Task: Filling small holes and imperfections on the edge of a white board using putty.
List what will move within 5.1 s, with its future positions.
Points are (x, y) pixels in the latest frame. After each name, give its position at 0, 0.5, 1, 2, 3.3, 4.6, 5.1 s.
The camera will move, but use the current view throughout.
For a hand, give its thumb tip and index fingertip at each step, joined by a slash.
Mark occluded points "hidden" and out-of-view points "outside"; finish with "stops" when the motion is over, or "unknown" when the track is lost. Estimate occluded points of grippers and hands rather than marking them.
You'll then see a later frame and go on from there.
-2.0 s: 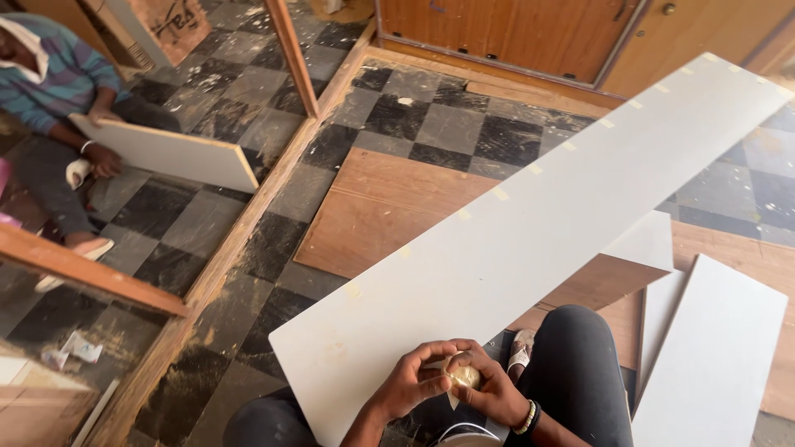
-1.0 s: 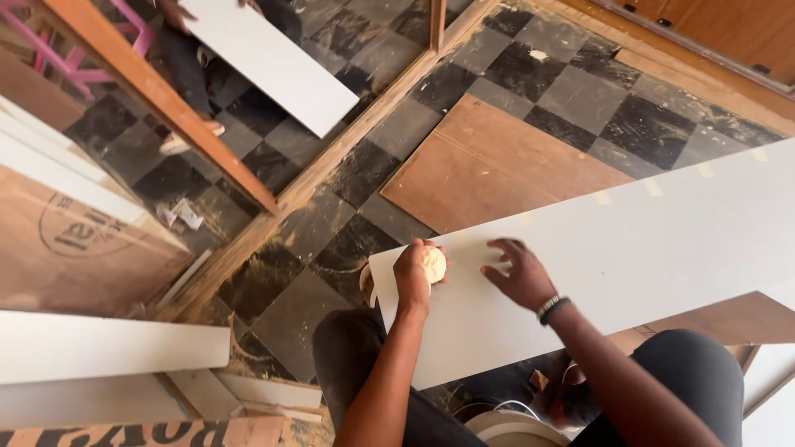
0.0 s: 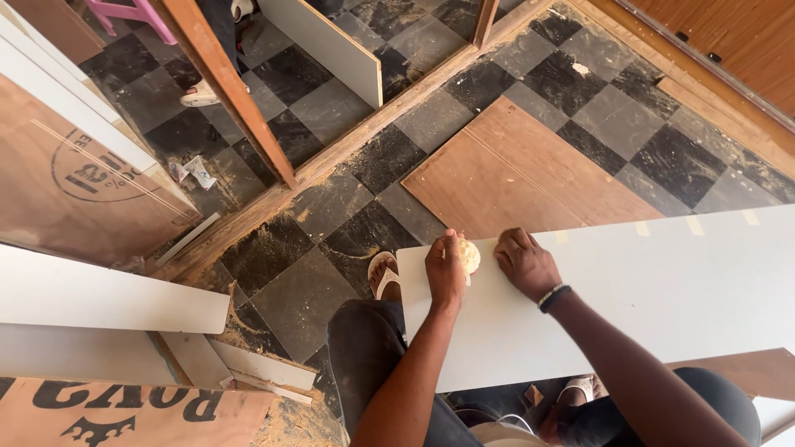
cream ball of masking tape: (465, 257) (470, 259) (470, 255) (469, 251) (498, 286) stops
left hand: (450, 231)/(464, 239) (455, 232)/(468, 242) (454, 230)/(468, 236) (456, 230)/(470, 237) (489, 251)/(507, 270) (501, 264)/(510, 274) (503, 268)/(510, 278)
right hand: (497, 256)/(499, 253) (509, 225)/(510, 225) (492, 228)/(497, 236) (465, 270)/(473, 250) (569, 247)/(572, 238) (558, 244)/(558, 236) (559, 235)/(562, 226)

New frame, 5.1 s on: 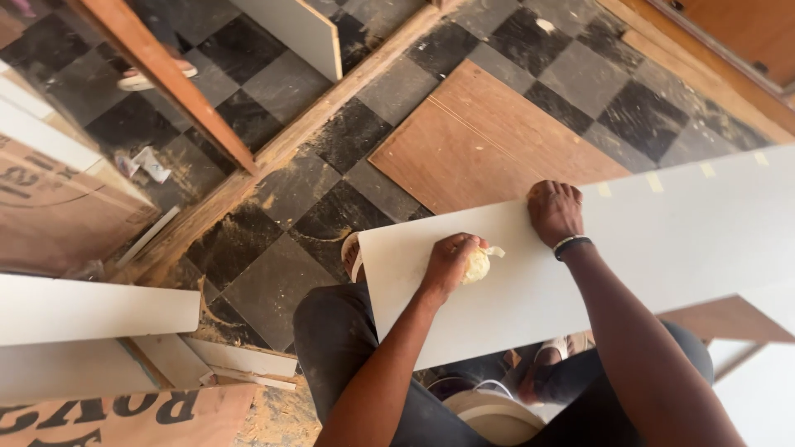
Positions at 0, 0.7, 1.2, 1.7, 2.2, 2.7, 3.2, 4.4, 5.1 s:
long white board: (609, 255) (609, 255) (609, 255) (609, 255) (609, 255) (609, 255) (659, 232) (620, 243) (639, 240)
cream ball of masking tape: (475, 263) (481, 270) (464, 281) (468, 298) (470, 295) (528, 311) (604, 306) (595, 316) (612, 294)
left hand: (475, 239)/(484, 248) (481, 244)/(490, 255) (466, 251)/(474, 242) (480, 273)/(482, 283) (470, 274)/(476, 275) (488, 305)/(478, 268) (415, 267)/(384, 238) (428, 262)/(400, 238) (451, 272)/(415, 256)
right hand: (531, 197)/(533, 188) (532, 183)/(542, 186) (489, 237)/(491, 227) (508, 291)/(500, 289) (550, 297)/(546, 281) (518, 319)/(530, 294) (588, 304)/(611, 292) (574, 320)/(610, 306) (595, 292)/(632, 288)

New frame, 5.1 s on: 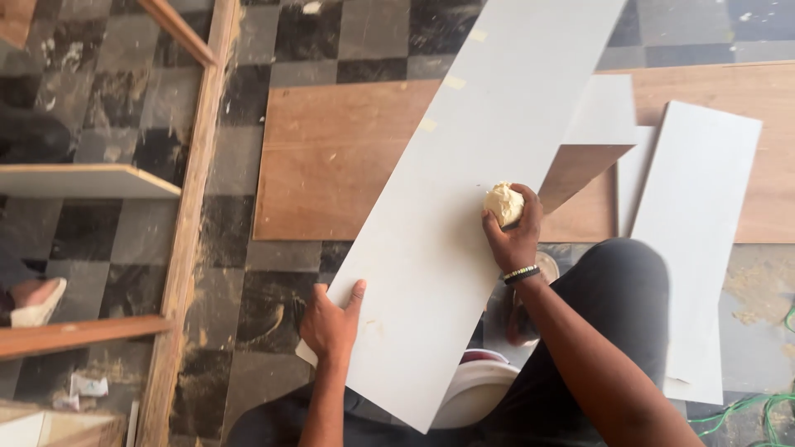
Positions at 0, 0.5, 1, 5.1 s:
long white board: (491, 143) (485, 145) (484, 167) (483, 101)
cream ball of masking tape: (502, 205) (515, 198) (530, 192) (615, 115)
left hand: (364, 286)/(330, 293) (387, 313)/(347, 309) (413, 353)/(378, 332) unknown
right hand: (488, 214)/(513, 189) (500, 208)/(524, 180) (516, 204)/(537, 173) (596, 131)/(623, 107)

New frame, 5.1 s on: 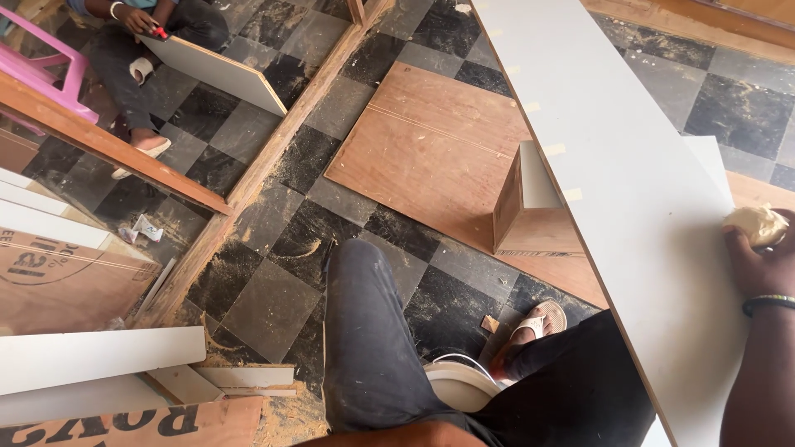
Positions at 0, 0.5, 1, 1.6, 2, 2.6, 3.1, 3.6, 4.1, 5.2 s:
long white board: (609, 161) (608, 170) (594, 171) (586, 169) (630, 189) (606, 193) (583, 181) (533, 190) (553, 190) (546, 187)
cream ball of masking tape: (755, 226) (751, 225) (741, 219) (746, 239) outside (779, 245) (781, 248) outside (758, 291) (567, 201)
right hand: (726, 232)/(768, 222) (724, 231)/(765, 220) (716, 231)/(758, 219) (722, 242)/(731, 247) (786, 254)/outside (757, 251)/outside (759, 255)/outside (782, 278)/outside (738, 279)/(779, 286) (553, 201)/(574, 192)

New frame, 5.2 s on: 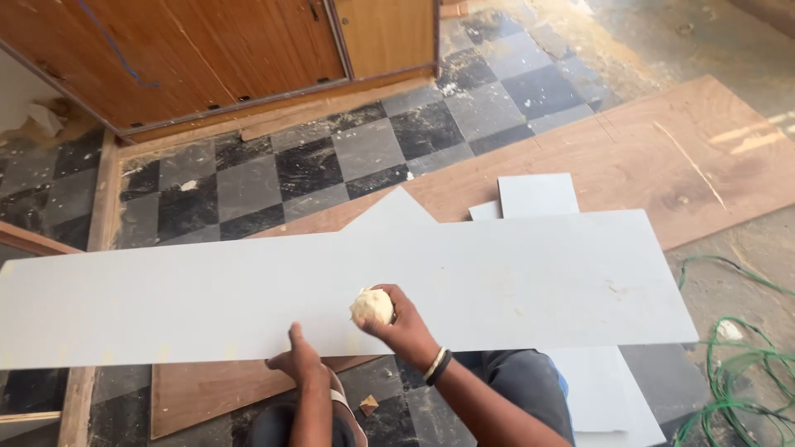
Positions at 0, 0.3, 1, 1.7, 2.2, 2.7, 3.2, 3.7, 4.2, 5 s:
long white board: (360, 288) (345, 292) (353, 275) stops
cream ball of masking tape: (371, 309) (390, 305) (359, 343) (377, 353) (378, 354) (384, 360) (394, 354) (390, 351) (388, 351) (393, 356)
left hand: (297, 327)/(271, 355) (287, 324)/(258, 352) (365, 344)/(353, 311) (372, 342)/(384, 338) (377, 346)/(381, 341) (392, 355)/(389, 344) (398, 342)/(398, 345) (399, 347)/(393, 340) (397, 347)/(390, 340) (379, 342)/(399, 344)
right hand: (360, 322)/(371, 295) (377, 321)/(390, 289) (361, 336)/(354, 320) (429, 365)/(438, 326) (425, 337)/(426, 315) (411, 331)/(413, 313) (411, 315)/(416, 315) (421, 328)/(426, 334) (406, 382)/(416, 329) (405, 374)/(414, 353)

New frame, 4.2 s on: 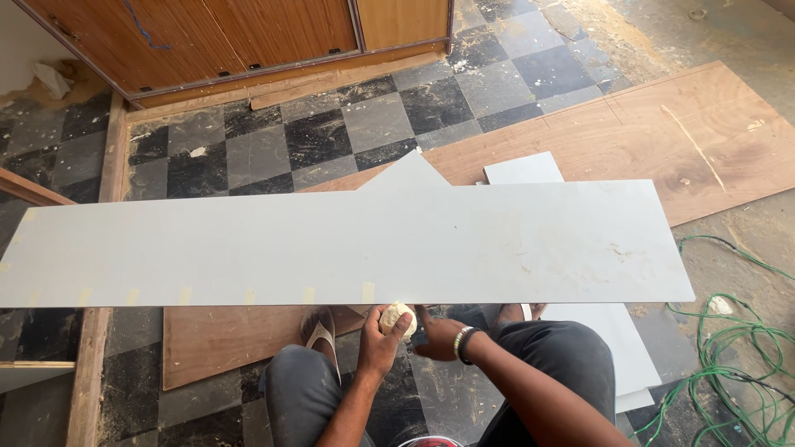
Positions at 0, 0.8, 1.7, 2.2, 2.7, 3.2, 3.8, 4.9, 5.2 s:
long white board: (360, 246) (360, 246) (360, 246) (360, 246) (360, 246) (360, 246) (360, 246) (388, 228) (377, 222)
cream ball of masking tape: (397, 320) (403, 325) (407, 310) (396, 329) (400, 324) (427, 306) (425, 296) (336, 353) (342, 344)
left hand: (407, 316)/(399, 311) (390, 311)/(408, 315) (410, 327)/(417, 309) (379, 330)/(413, 312) (384, 318)/(414, 317) (440, 331)/(437, 316) (432, 321)/(407, 305) (337, 342)/(338, 334) (323, 331)/(336, 328)
right hand: (414, 351)/(424, 301) (416, 342)/(424, 322) (406, 321)/(413, 298) (403, 316)/(402, 322) (386, 339)/(387, 302) (438, 278)/(416, 288) (437, 279)/(422, 271) (444, 282)/(432, 253) (430, 287)/(430, 250)

